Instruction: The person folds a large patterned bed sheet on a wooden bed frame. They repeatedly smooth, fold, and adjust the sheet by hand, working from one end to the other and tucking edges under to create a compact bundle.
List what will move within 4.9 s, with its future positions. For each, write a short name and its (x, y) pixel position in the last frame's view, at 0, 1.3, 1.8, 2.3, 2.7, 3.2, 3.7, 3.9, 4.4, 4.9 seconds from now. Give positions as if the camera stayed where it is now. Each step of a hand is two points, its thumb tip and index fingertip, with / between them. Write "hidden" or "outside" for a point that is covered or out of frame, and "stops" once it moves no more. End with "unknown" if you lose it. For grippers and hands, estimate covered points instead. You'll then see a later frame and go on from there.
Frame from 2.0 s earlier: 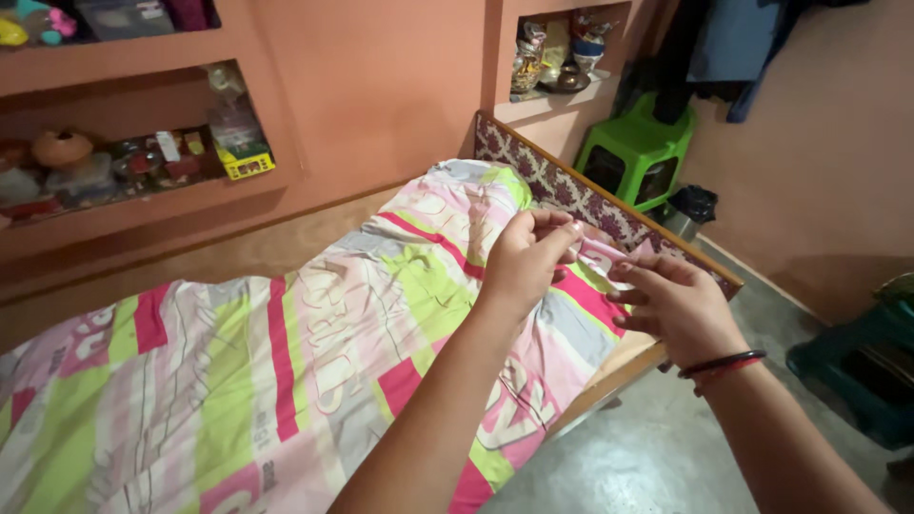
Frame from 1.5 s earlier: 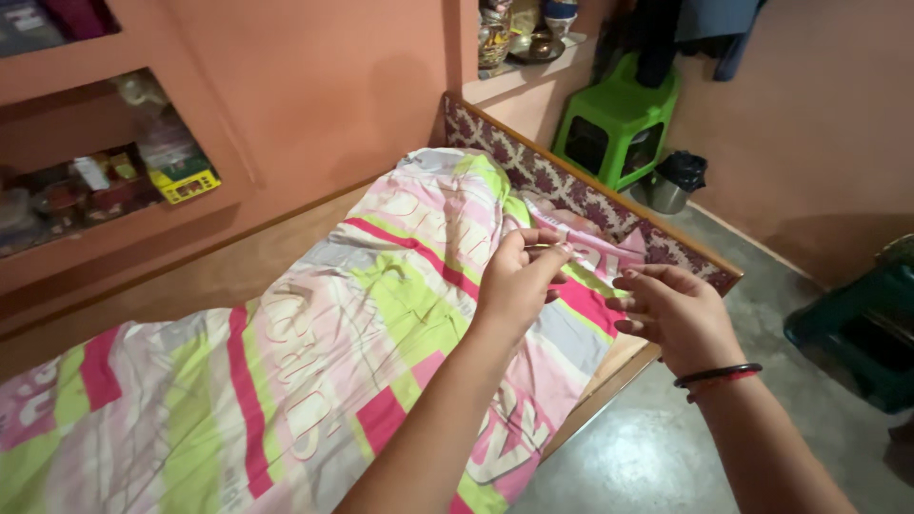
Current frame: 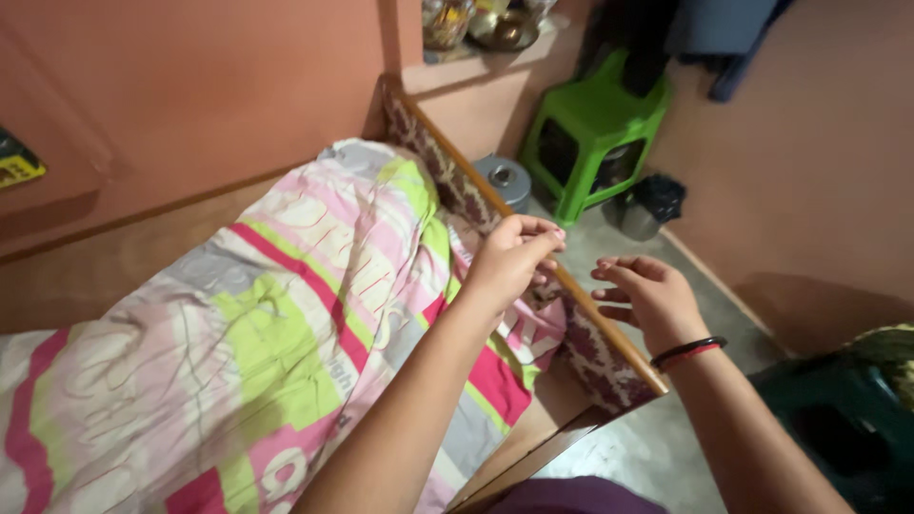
pink, green and grey patterned bed sheet: (228, 371) (228, 371) (253, 451) (244, 453) (236, 452) (235, 449) (237, 432) (232, 437) (331, 278) (331, 278)
left hand: (559, 232)/(557, 229) (509, 312)/(530, 330) (510, 337)/(529, 349) (504, 337)/(523, 354) (500, 332)/(525, 354) (500, 337)/(516, 356) (509, 347)/(510, 366) (511, 343)/(517, 368) (519, 307)/(524, 323) (624, 198)/(615, 217)
right hand: (610, 267)/(602, 266) (541, 331)/(539, 314) (543, 350)/(548, 321) (549, 349)/(541, 341) (544, 343)/(538, 341) (538, 323)/(529, 321) (604, 350)/(596, 354) (610, 382)/(613, 376) (606, 320)/(599, 314) (673, 220)/(651, 215)

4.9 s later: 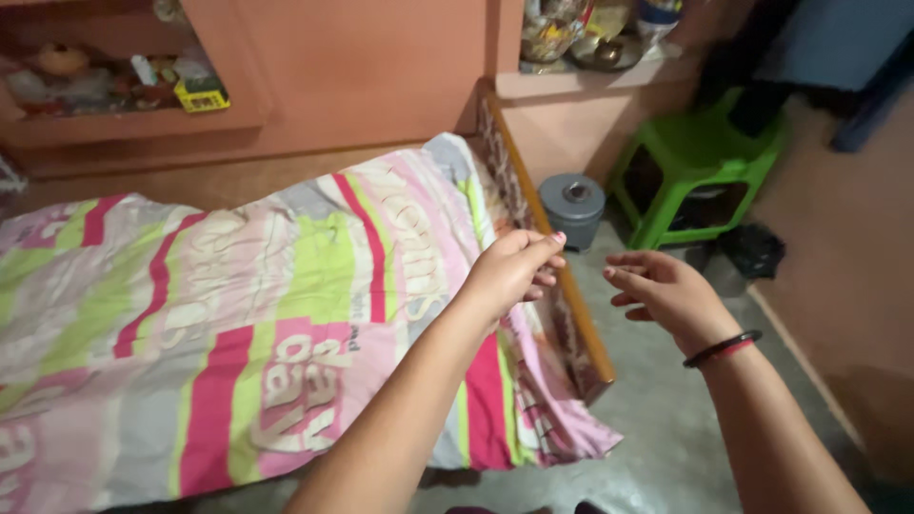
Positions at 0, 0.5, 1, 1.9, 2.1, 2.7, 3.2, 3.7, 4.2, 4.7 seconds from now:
left hand: (555, 238)/(556, 255) (726, 186)/(707, 183) (812, 131)/(794, 134) (714, 48)/(704, 55) (703, 25)/(692, 32) (682, 25)/(668, 30) outside outside/(507, 5) outside/(450, 1) outside
right hand: (612, 273)/(607, 265) (794, 218)/(775, 211) (864, 177)/(839, 169) (777, 76)/(762, 78) (768, 45)/(752, 48) (732, 14)/(716, 19) outside/(645, 7) (566, 7)/(556, 14) outside/(490, 0) outside

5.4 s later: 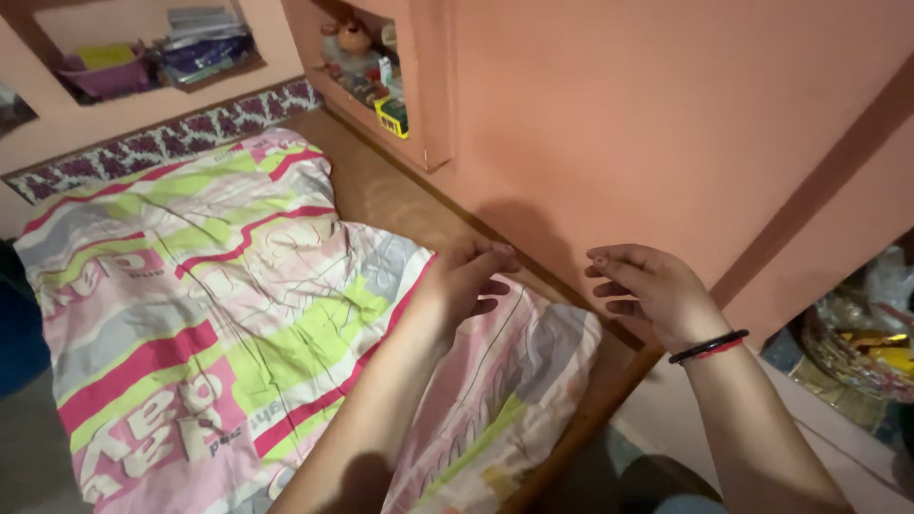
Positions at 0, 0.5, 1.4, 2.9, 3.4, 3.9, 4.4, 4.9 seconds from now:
pink, green and grey patterned bed sheet: (243, 314) (243, 314) (317, 337) (334, 306) (277, 309) stops
left hand: (499, 257)/(506, 255) (501, 267)/(509, 270) (526, 300)/(526, 307) (526, 295)/(519, 304) (527, 293)/(525, 300) (526, 293)/(523, 298) (538, 315)/(536, 317) (579, 358)/(577, 355)
right hand: (607, 259)/(592, 260) (593, 257)/(586, 258) (572, 342)/(580, 346) (613, 312)/(609, 296) (591, 285)/(598, 286) (571, 281)/(570, 282) (604, 295)/(603, 295) (643, 331)/(644, 328)

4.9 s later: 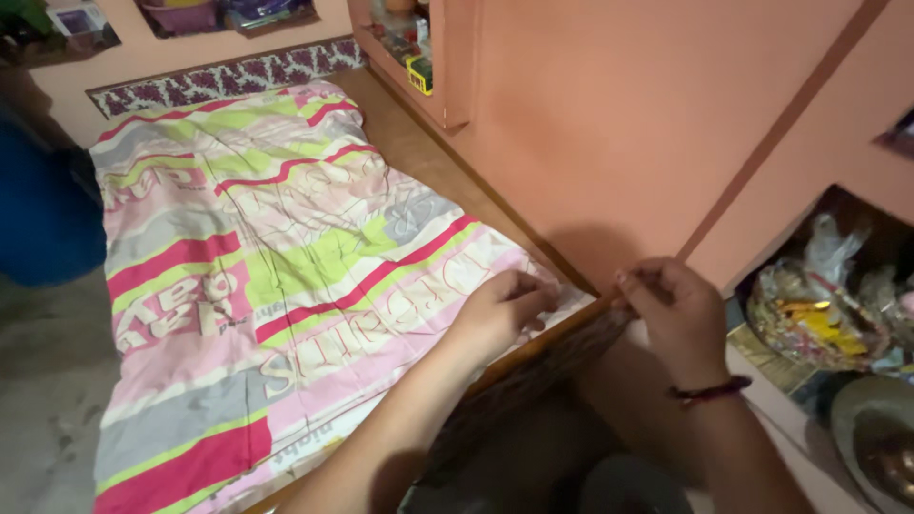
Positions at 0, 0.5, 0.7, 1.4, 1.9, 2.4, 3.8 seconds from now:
left hand: (553, 295)/(554, 297) (486, 310)/(491, 308) (431, 335)/(438, 331) (361, 350)/(380, 350) (361, 466)/(379, 444) outside/(307, 471) outside
right hand: (625, 277)/(627, 276) (568, 301)/(565, 299) (522, 316)/(520, 316) (465, 363)/(462, 356) (507, 493)/(499, 480) outside outside

